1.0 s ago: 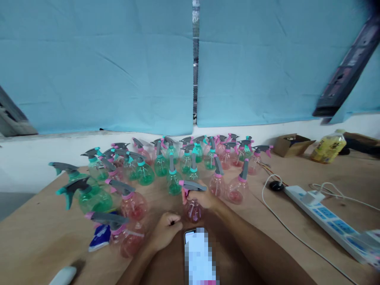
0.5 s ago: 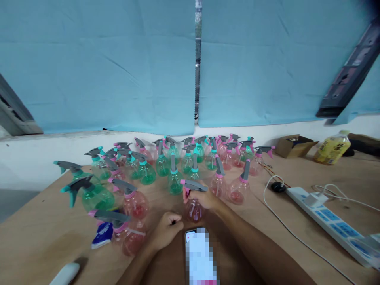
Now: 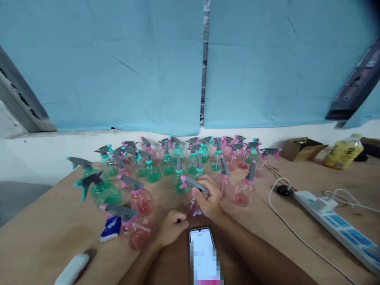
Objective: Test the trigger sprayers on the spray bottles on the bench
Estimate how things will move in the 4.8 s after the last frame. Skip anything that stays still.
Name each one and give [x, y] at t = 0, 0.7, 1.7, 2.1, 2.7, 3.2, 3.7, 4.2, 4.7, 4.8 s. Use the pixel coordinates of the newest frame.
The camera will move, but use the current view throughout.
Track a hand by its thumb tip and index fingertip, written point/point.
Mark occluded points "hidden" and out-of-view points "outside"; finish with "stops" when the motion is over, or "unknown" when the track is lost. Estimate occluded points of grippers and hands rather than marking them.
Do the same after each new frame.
pink spray bottle: [195, 199] [160, 176] [161, 179] stops
green spray bottle: [179, 177] [179, 177] [179, 177] [182, 183] [197, 197] stops
right hand: [195, 189]/[194, 188] [152, 168]/[153, 166] [171, 161]/[180, 146] [177, 173]/[178, 160] [194, 189]/[187, 186] [195, 189]/[187, 186] [196, 190]/[188, 187] [195, 190]/[188, 186] [195, 190]/[185, 185] [194, 190]/[185, 184]

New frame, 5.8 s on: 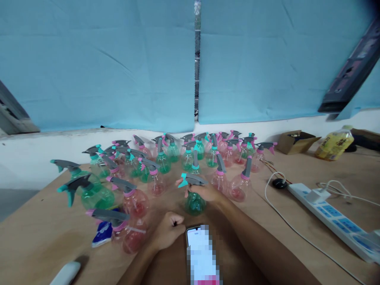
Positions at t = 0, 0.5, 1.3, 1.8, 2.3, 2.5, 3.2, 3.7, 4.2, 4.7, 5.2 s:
green spray bottle: [195, 196] [188, 191] [174, 179] stops
green spray bottle: [195, 168] [195, 168] [195, 168] [195, 173] [195, 196] [193, 200] [193, 200] [192, 201] [191, 201] [190, 200] [194, 179]
right hand: [189, 190]/[179, 182] [182, 185]/[183, 169] [173, 179]/[181, 161] [189, 166]/[201, 151] [191, 185]/[182, 178] [189, 192]/[177, 188] [189, 191]/[180, 192] [189, 192]/[180, 194] [187, 193]/[177, 194] [187, 189]/[180, 189] [192, 173]/[198, 157]

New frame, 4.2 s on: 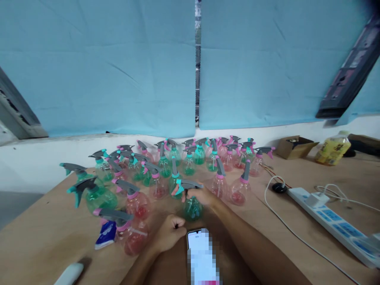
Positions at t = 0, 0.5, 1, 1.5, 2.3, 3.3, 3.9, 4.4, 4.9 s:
green spray bottle: [192, 200] [190, 199] [194, 181] [195, 175] stops
pink spray bottle: [220, 182] [220, 182] [220, 182] [220, 182] [217, 186] [196, 200] stops
left hand: [184, 231]/[174, 232] [182, 232]/[173, 233] [182, 232]/[174, 232] [182, 231]/[174, 231] [182, 229]/[174, 230] [182, 230]/[174, 231] [183, 231]/[174, 232] [186, 213]/[180, 228] [182, 215]/[183, 224]
right hand: [188, 196]/[179, 196] [188, 192]/[181, 191] [193, 176]/[199, 161] [189, 173]/[200, 158] [213, 173]/[215, 164] [191, 195]/[184, 194] [192, 195]/[184, 196] [192, 195]/[182, 194] [191, 194]/[180, 192]

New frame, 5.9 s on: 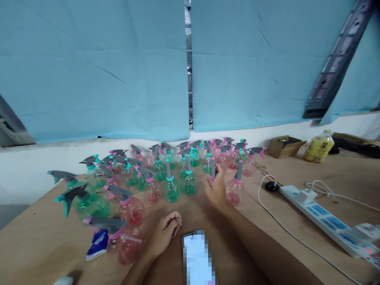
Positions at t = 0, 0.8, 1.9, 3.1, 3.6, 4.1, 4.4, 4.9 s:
pink spray bottle: [235, 188] [235, 188] [210, 205] [192, 204] [193, 205] [193, 205] [193, 205] [216, 195]
right hand: [208, 181]/[215, 164] [207, 174]/[221, 160] [207, 195]/[203, 193] [187, 200]/[179, 199] [188, 199]/[180, 199] [187, 200]/[180, 200] [186, 199]/[179, 197] [214, 191]/[218, 179]

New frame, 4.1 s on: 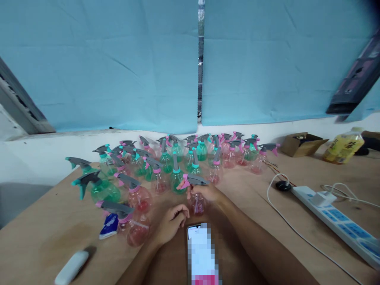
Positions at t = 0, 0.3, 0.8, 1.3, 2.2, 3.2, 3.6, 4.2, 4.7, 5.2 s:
pink spray bottle: [198, 197] [197, 197] [222, 188] [239, 176] stops
pink spray bottle: [134, 225] [134, 225] [134, 225] [134, 225] [134, 225] [196, 195] [201, 197] stops
left hand: [186, 212]/[187, 219] [186, 212]/[187, 219] [186, 212]/[188, 219] [188, 213]/[189, 218] [132, 246]/[122, 235] [199, 210]/[192, 190] [182, 198]/[185, 194] [177, 204]/[176, 208] [179, 201]/[180, 205] [180, 201]/[183, 204]
right hand: [192, 192]/[185, 191] [191, 191]/[184, 189] [219, 185]/[224, 174] [239, 177]/[247, 167] [223, 199]/[217, 199] [193, 186]/[192, 174] [194, 188]/[185, 186] [196, 188]/[190, 187] [195, 188]/[189, 187] [195, 187]/[186, 182]

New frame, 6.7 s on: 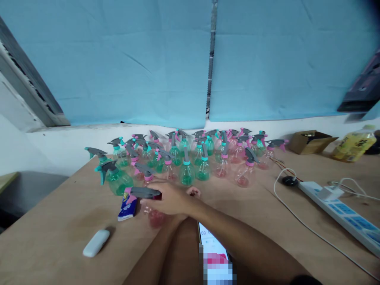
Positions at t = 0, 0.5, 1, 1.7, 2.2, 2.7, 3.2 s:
pink spray bottle: [148, 177] [148, 177] [150, 174] [208, 181] [208, 187] stops
right hand: [143, 202]/[148, 198] [162, 170]/[153, 164] [146, 170]/[153, 175] [207, 170]/[208, 168] [204, 182]/[195, 177] stops

